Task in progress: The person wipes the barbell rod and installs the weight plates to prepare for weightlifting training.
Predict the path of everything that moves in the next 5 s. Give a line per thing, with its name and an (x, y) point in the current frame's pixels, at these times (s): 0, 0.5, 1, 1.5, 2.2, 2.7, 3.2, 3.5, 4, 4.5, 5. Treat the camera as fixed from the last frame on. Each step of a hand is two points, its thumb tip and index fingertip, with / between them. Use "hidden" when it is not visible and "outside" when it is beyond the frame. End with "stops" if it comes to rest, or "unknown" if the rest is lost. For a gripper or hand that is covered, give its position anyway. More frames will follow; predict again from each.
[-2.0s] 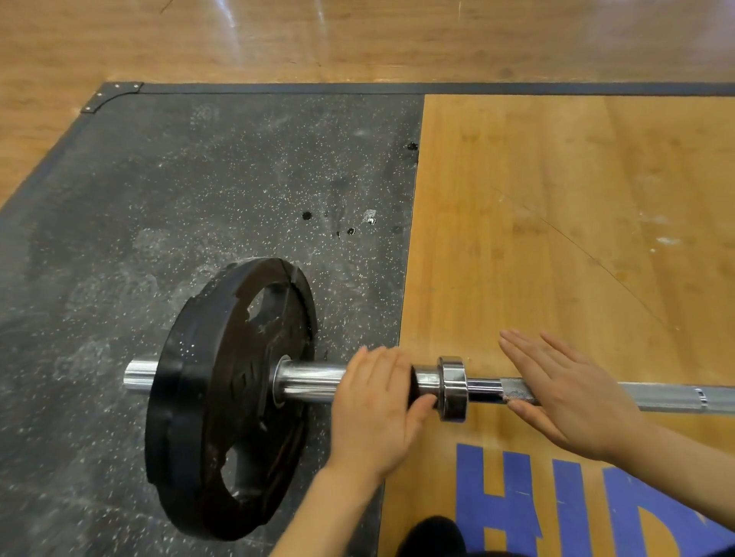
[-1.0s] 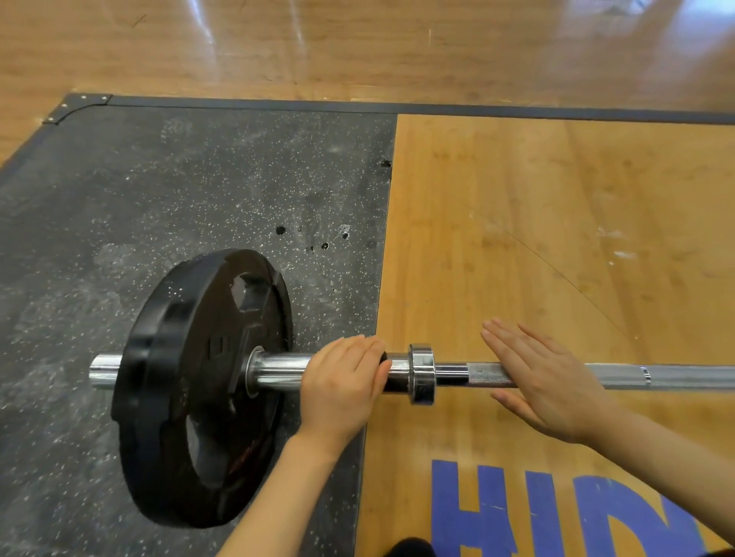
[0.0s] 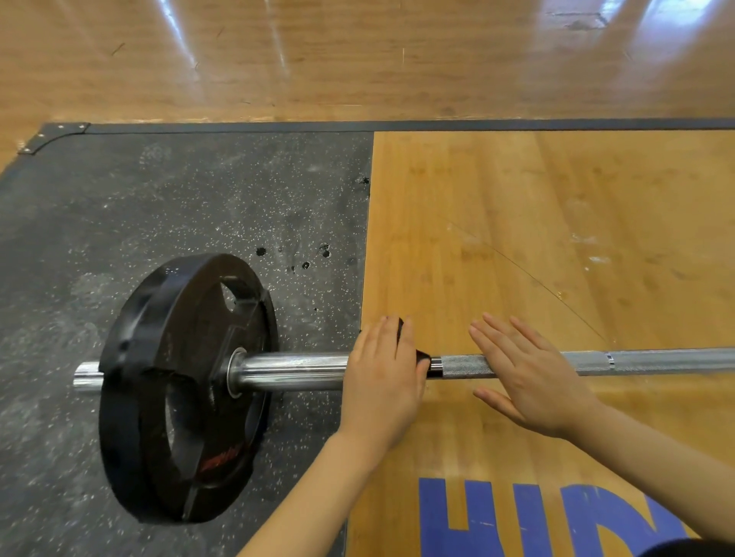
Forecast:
steel barbell with black weight plate: (459, 366) (459, 360) (455, 345) (451, 301) (453, 268) (451, 252) (450, 231) (452, 215) (453, 196) (454, 176) (468, 175)
black wiping cloth: (413, 351) (419, 341) (405, 338) (390, 333) (403, 258) (387, 248) (402, 220) (404, 205) (377, 192) (386, 172) (424, 155)
left hand: (418, 357)/(402, 329) (420, 335)/(407, 327) (412, 349)/(396, 312) (402, 275)/(395, 280) (407, 275)/(396, 240) (407, 283)/(391, 241) (409, 240)/(395, 203) (401, 219)/(395, 187) (365, 200)/(374, 174) (383, 152)/(381, 158) (427, 160)/(422, 151)
right hand: (470, 382)/(477, 329) (468, 375)/(475, 323) (465, 358)/(473, 309) (462, 320)/(480, 279) (464, 307)/(486, 260) (463, 287)/(481, 235) (463, 261)/(478, 215) (460, 240)/(477, 200) (461, 215)/(475, 182) (471, 191)/(484, 170) (499, 187)/(518, 171)

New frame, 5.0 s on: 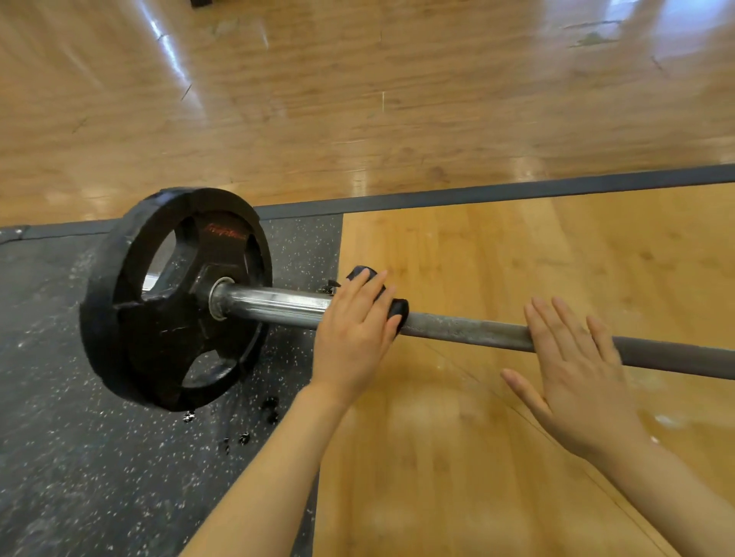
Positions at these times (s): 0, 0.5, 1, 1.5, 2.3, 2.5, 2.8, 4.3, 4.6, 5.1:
steel barbell with black weight plate: (454, 330) (463, 333) (564, 352) (508, 348) (505, 349) (531, 352) (581, 360) (569, 379) (571, 410) (559, 483)
black wiping cloth: (386, 301) (385, 308) (529, 342) (417, 344) (423, 331) (474, 338) (533, 353) (475, 368) (457, 398) (403, 456)
left hand: (390, 311)/(384, 291) (377, 305)/(376, 287) (524, 350)/(513, 323) (391, 340)/(409, 307) (396, 343)/(402, 315) (450, 353)/(454, 324) (517, 362)/(518, 325) (459, 368)/(462, 338) (442, 397)/(446, 365) (382, 460)/(377, 415)
right hand: (503, 360)/(532, 312) (523, 369)/(554, 316) (571, 371)/(606, 325) (573, 379)/(605, 328) (568, 379)/(604, 331) (572, 383)/(605, 331) (623, 390)/(655, 341) (624, 422)/(659, 367) (631, 460)/(672, 402) (651, 546)/(700, 475)

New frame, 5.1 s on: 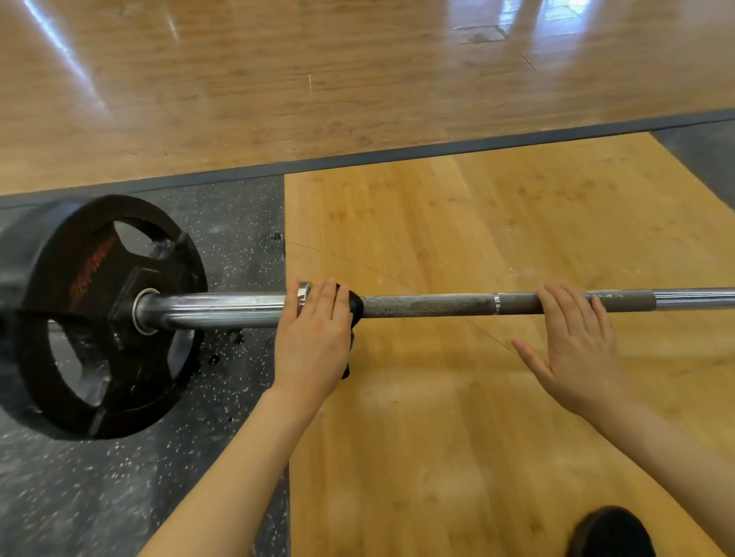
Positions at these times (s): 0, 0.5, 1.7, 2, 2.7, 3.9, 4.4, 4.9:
steel barbell with black weight plate: (459, 304) (481, 339) (488, 359) (491, 367) (508, 386) (537, 501) (535, 501) (536, 509)
black wiping cloth: (354, 310) (338, 379) (421, 365) (372, 373) (374, 395) (417, 523) (469, 517) (420, 521)
left hand: (339, 311)/(332, 288) (419, 343)/(391, 317) (441, 383)/(404, 330) (387, 393)/(348, 357) (390, 403)/(353, 365) (450, 546)/(394, 472) (496, 553)/(443, 471) (458, 543)/(393, 478)
right hand: (515, 331)/(541, 290) (525, 368)/(555, 322) (531, 390)/(559, 344) (532, 401)/(559, 353) (550, 417)/(573, 370) (587, 510)/(601, 443) (593, 517)/(603, 450) (590, 518)/(607, 460)

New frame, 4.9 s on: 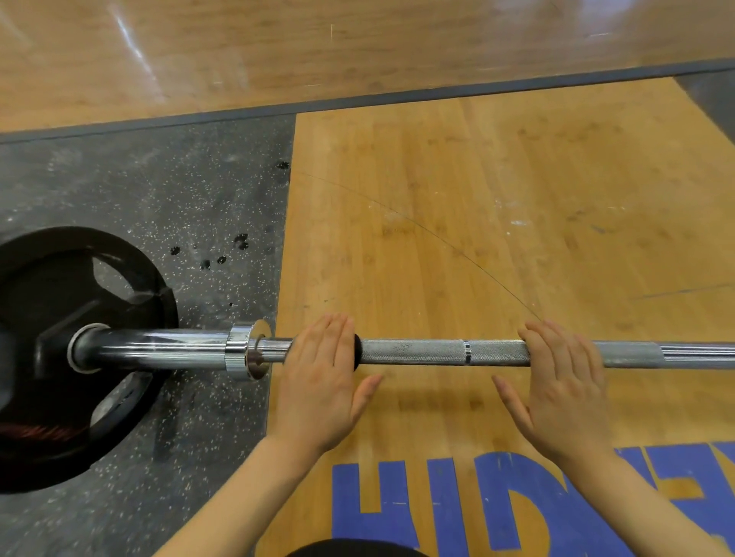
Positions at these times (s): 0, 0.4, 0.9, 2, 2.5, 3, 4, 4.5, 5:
steel barbell with black weight plate: (454, 353) (485, 359) (476, 357) (465, 362) (520, 358) (529, 356) (451, 336) (478, 328) (478, 315)
black wiping cloth: (356, 350) (450, 362) (423, 364) (343, 367) (482, 365) (400, 381) (462, 366) (514, 360) (516, 344)
left hand: (379, 357)/(343, 327) (460, 379)/(440, 330) (427, 389)/(431, 327) (356, 381)/(340, 324) (510, 394)/(495, 324) (394, 334)/(388, 292) (417, 342)/(412, 310) (430, 339)/(432, 305) (429, 322)/(434, 288)
right hand: (499, 365)/(529, 330) (514, 371)/(528, 334) (521, 366)/(539, 320) (518, 370)/(538, 326) (522, 368)/(537, 323) (413, 370)/(415, 326) (470, 340)/(487, 305) (513, 335)/(527, 302) (537, 318)/(546, 293)

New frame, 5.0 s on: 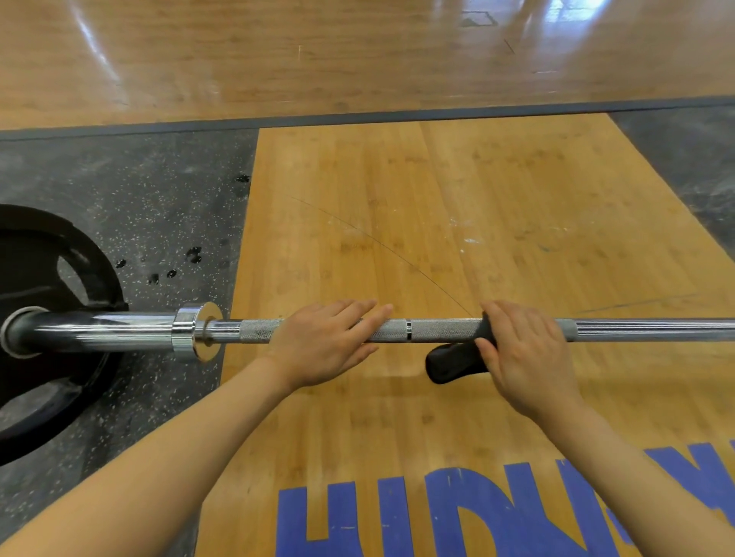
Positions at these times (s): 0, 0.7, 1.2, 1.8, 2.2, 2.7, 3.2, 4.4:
steel barbell with black weight plate: (425, 331) (408, 318) (430, 321) (414, 301) (411, 277) (406, 246) (416, 227) (391, 215)
black wiping cloth: (462, 358) (417, 347) (472, 352) (430, 325) (426, 304) (418, 270) (439, 249) (409, 219)
left hand: (376, 338)/(382, 304) (375, 326)/(381, 293) (376, 330)/(378, 296) (381, 308)/(385, 275) (380, 279)/(390, 246) (380, 242)/(395, 213) (379, 222)/(393, 198) (375, 233)/(376, 210)
right hand: (480, 333)/(489, 308) (419, 336)/(434, 302) (453, 335)/(474, 293) (413, 317)/(443, 277) (410, 293)/(442, 250) (406, 275)/(431, 225) (419, 251)/(447, 212) (400, 248)/(414, 202)

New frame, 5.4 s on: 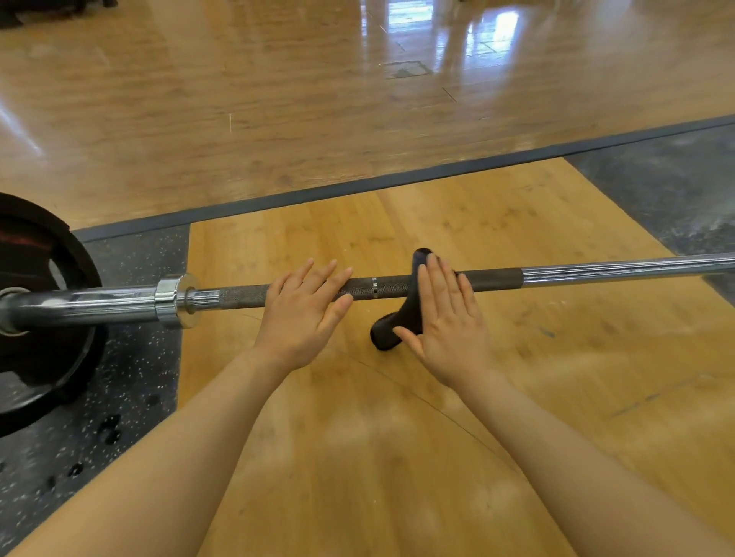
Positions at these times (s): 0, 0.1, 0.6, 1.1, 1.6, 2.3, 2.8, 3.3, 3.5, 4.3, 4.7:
steel barbell with black weight plate: (385, 287) (391, 283) (382, 282) (405, 281) (398, 284) (485, 279) (501, 275) (486, 278) (487, 281) (492, 280) (500, 284)
black wiping cloth: (411, 307) (438, 301) (411, 293) (461, 290) (459, 319) (565, 310) (596, 277) (528, 271) (523, 281) (531, 270) (564, 283)
left hand: (346, 293)/(349, 266) (348, 288)/(349, 264) (347, 285)/(349, 260) (351, 287)/(349, 263) (348, 290)/(350, 265) (382, 314)/(370, 279) (488, 253)/(450, 229) (470, 258)/(454, 235) (469, 265)/(453, 240) (472, 272)/(453, 242) (474, 275)/(451, 248)
right hand: (399, 323)/(429, 265) (422, 315)/(459, 263) (394, 325)/(422, 266) (441, 304)/(486, 257) (450, 293)/(442, 258) (580, 248)/(567, 222) (623, 225)/(590, 224) (536, 274)/(527, 256) (522, 321)/(525, 277) (511, 281)/(523, 264) (556, 302)/(552, 269)

